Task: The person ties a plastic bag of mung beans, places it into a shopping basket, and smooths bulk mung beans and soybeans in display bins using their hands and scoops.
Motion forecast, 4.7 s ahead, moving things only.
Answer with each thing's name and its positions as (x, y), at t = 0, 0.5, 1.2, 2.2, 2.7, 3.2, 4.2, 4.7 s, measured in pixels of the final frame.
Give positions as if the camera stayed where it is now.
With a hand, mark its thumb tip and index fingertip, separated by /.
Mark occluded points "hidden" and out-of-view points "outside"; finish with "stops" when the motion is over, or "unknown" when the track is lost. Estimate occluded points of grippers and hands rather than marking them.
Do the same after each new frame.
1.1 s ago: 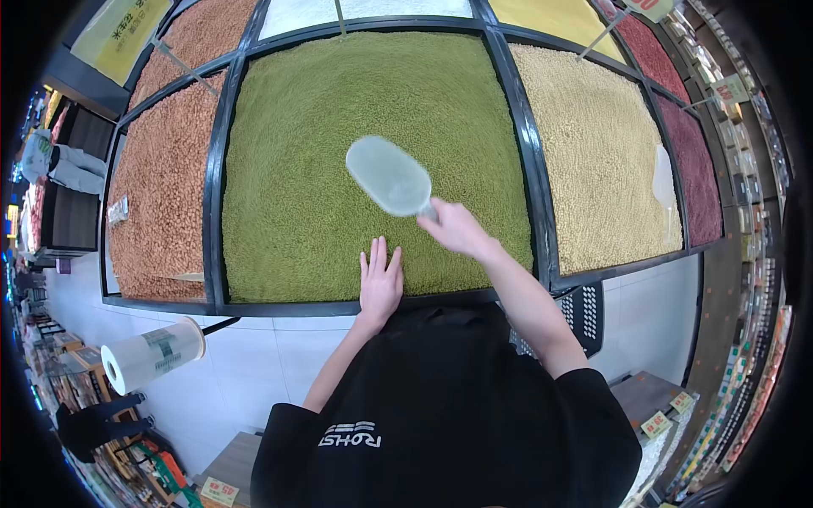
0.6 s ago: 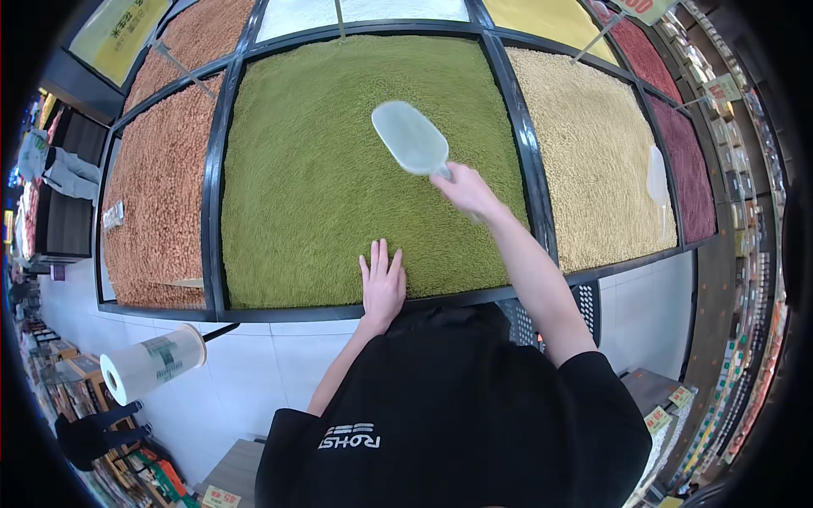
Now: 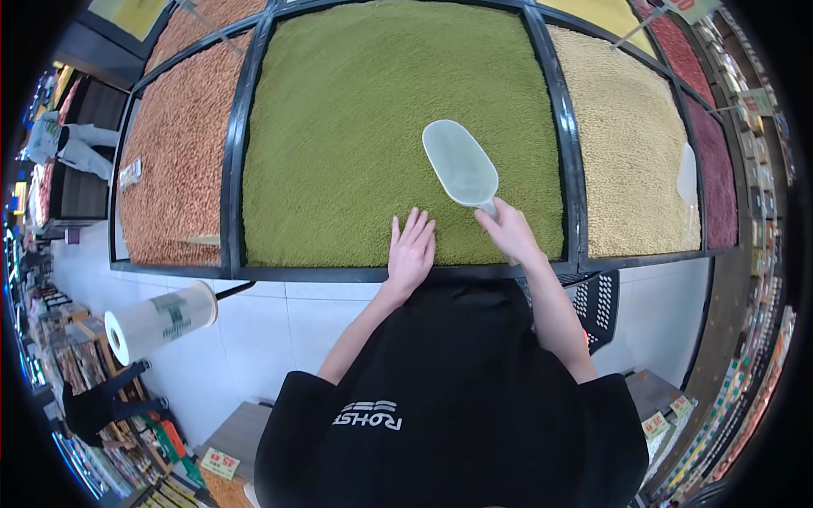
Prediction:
translucent plastic scoop: (462, 168) (423, 161) (388, 160) (406, 173) (418, 162) stops
black shopping basket with orange handle: (588, 309) (588, 309) (588, 309) (588, 309) (588, 309) (608, 322) (641, 316) (646, 299)
left hand: (432, 237)/(431, 222) (391, 244)/(391, 237) (393, 246)/(395, 244) (438, 238)/(411, 213) (449, 227)/(425, 204) (451, 234)/(426, 219) (571, 259)/(569, 246) (604, 255)/(607, 242)
right hand: (479, 213)/(485, 209) (446, 209)/(456, 198) (415, 197)/(417, 185) (481, 244)/(478, 231) (568, 293)/(568, 285) (581, 336)/(591, 330) (616, 320)/(617, 318) (630, 316)/(625, 320)

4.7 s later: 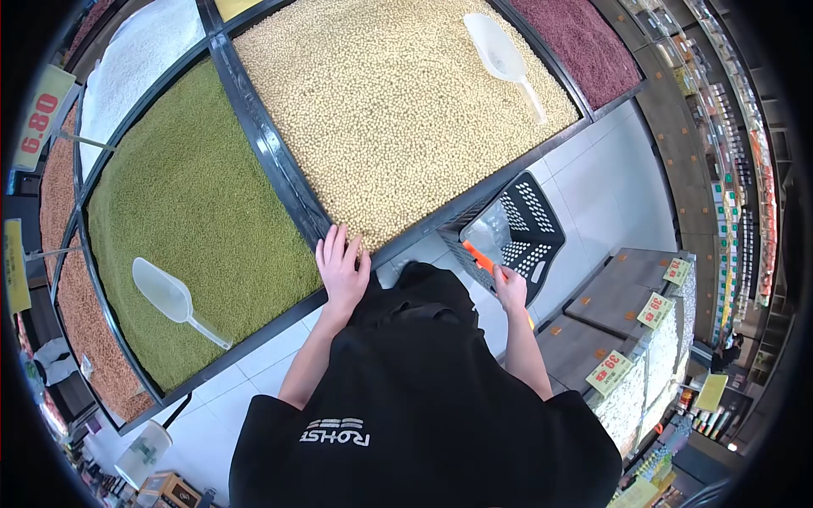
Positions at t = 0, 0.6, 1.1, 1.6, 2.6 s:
translucent plastic scoop: (500, 53) (500, 53) (499, 50) (394, 132) (431, 112)
black shopping basket with orange handle: (508, 236) (539, 194) stops
left hand: (364, 252)/(357, 237) (381, 199)/(361, 182) (379, 171)/(353, 160) (333, 143)/(319, 140) (376, 124)/(362, 107)
right hand: (497, 267)/(499, 270) (534, 138)/(537, 132) (513, 90)/(521, 91) (449, 178)/(437, 149) (481, 161)/(474, 136)

